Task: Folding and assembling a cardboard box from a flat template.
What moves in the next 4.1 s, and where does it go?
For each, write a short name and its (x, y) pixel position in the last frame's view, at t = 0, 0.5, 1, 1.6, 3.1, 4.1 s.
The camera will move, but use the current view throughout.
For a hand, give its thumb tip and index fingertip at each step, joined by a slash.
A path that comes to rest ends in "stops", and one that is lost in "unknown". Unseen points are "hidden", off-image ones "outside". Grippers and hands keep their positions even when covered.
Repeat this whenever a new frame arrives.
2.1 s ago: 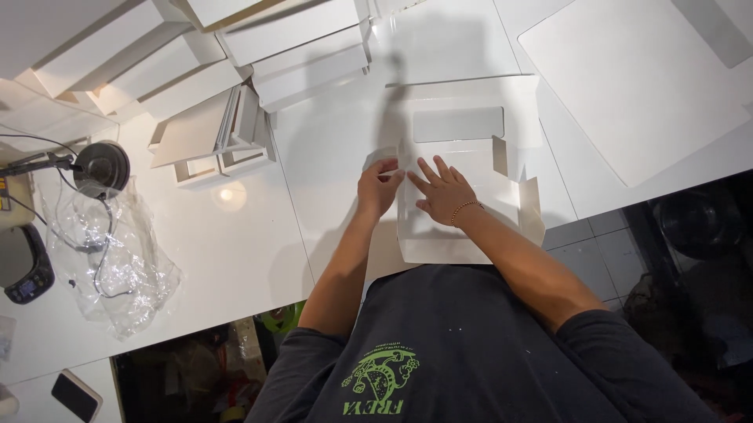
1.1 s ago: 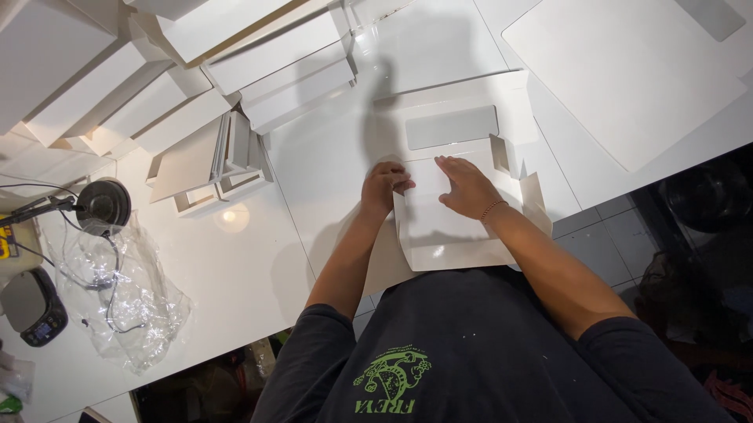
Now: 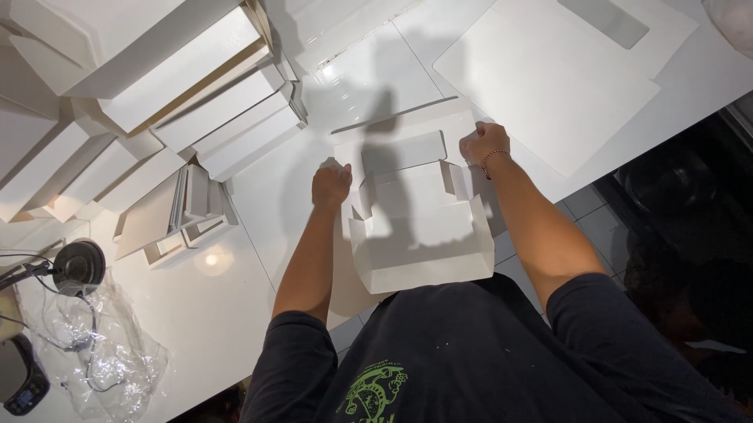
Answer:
white cardboard box template with window: (414, 197) (415, 194) (408, 188) (409, 193) (412, 186) (461, 135)
left hand: (348, 168)/(338, 171) (461, 156)/(449, 121) (458, 158)/(445, 116) (439, 140)/(442, 116) (372, 206)/(346, 205) (418, 233)/(413, 208)
right hand: (466, 148)/(475, 139) (461, 146)/(473, 135) (466, 137)/(454, 129) (443, 150)/(442, 144) (496, 206)/(492, 175) (427, 226)/(422, 205)

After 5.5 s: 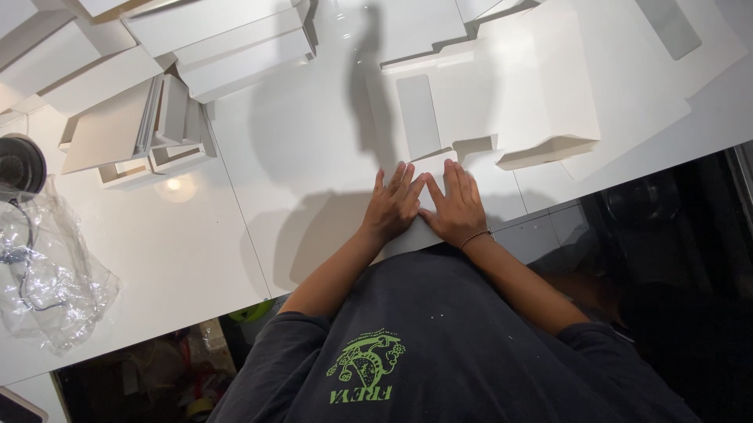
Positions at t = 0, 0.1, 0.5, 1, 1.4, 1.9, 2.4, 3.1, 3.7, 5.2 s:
white cardboard box template with window: (485, 96) (485, 92) (485, 97) (479, 110) (478, 109) (484, 111) (485, 113) (488, 110) (487, 108) (450, 110)
left hand: (417, 198)/(425, 176) (419, 199)/(424, 175) (418, 198)/(423, 173) (383, 196)/(381, 168) (392, 193)/(395, 187) (400, 182)/(393, 182) (414, 171)/(400, 175) (394, 191)/(394, 189) (393, 176)/(381, 167) (349, 161)/(340, 147)
right hand: (415, 208)/(428, 174) (418, 208)/(428, 171) (419, 209)/(426, 171) (438, 212)/(452, 184) (432, 174)/(427, 167) (437, 190)/(434, 190) (433, 194)/(432, 195) (407, 201)/(416, 187) (401, 176)/(413, 179) (483, 200)/(477, 195)

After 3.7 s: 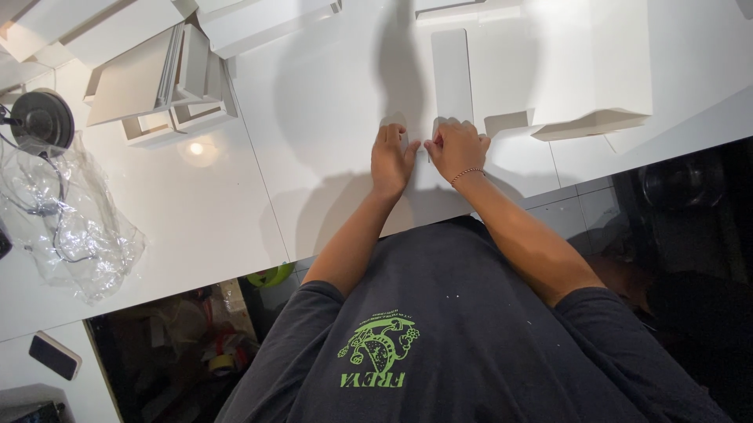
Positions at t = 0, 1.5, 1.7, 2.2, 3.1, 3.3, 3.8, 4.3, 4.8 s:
white cardboard box template with window: (524, 68) (482, 71) (478, 72) (477, 73) (472, 83) (467, 88) (468, 87) (463, 91) (480, 87)
left hand: (416, 144)/(403, 134) (370, 126)/(362, 112) (371, 140)/(365, 134) (379, 146)/(383, 143) (352, 169)/(338, 134) (231, 305)/(181, 231) (196, 302)/(178, 257) (204, 299)/(197, 284) (281, 271)/(277, 282)
right hand: (425, 145)/(437, 148) (511, 172)/(505, 166) (453, 174)/(448, 164) (393, 197)/(392, 150) (389, 183)/(381, 140) (384, 180)/(385, 147) (390, 188)/(396, 153) (416, 219)/(430, 192) (491, 187)/(500, 197)

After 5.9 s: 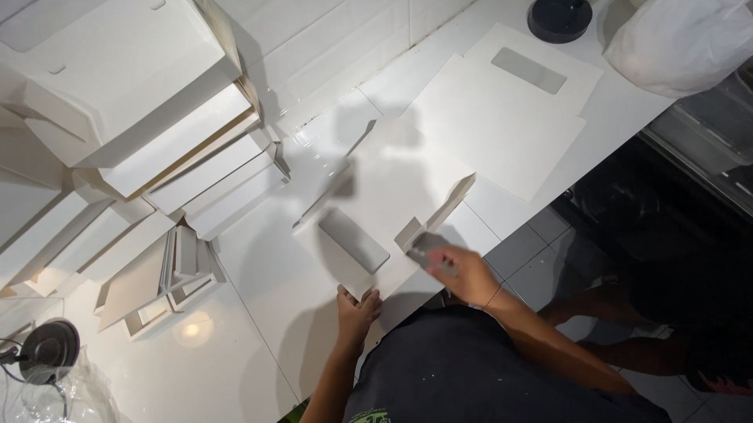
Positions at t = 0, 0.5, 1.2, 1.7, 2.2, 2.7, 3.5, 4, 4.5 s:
white cardboard box template with window: (386, 202) (387, 191) (394, 197) (386, 204) (384, 203) (385, 212) (375, 221) (380, 231) (386, 239)
left hand: (374, 292)/(355, 291) (364, 289)/(332, 271) (349, 269)/(331, 266) (363, 294)/(328, 270) (331, 260)/(343, 244) (339, 271)/(345, 254) (338, 265)/(341, 264) (327, 276)/(330, 273) (328, 274)/(343, 261)
right hand: (430, 271)/(428, 256) (485, 201)/(460, 180) (395, 293)/(380, 276) (476, 217)/(490, 179) (470, 208)/(442, 211) (452, 237)/(448, 234) (437, 244)/(425, 219) (444, 240)/(436, 223) (451, 256)/(439, 238)

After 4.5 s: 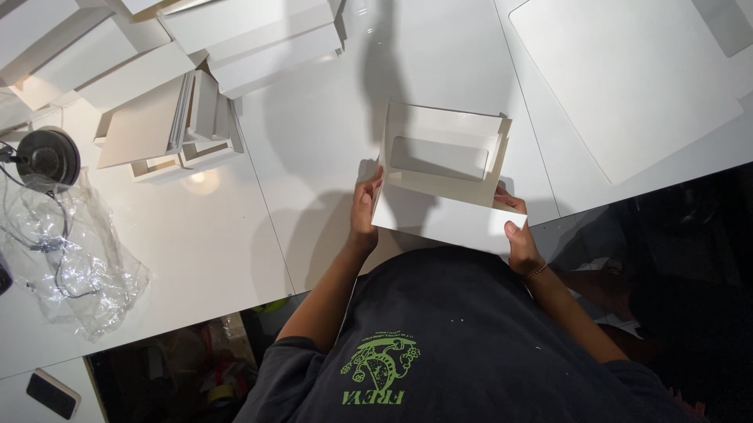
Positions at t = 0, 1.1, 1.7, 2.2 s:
white cardboard box template with window: (445, 182) (445, 162) (454, 202) (474, 220)
left hand: (362, 195)/(381, 182) (383, 133)/(379, 130) (381, 193)/(386, 165) (399, 218)/(398, 162)
right hand: (507, 225)/(497, 195) (561, 137)/(507, 135) (534, 186)/(518, 165) (559, 194)/(550, 177)

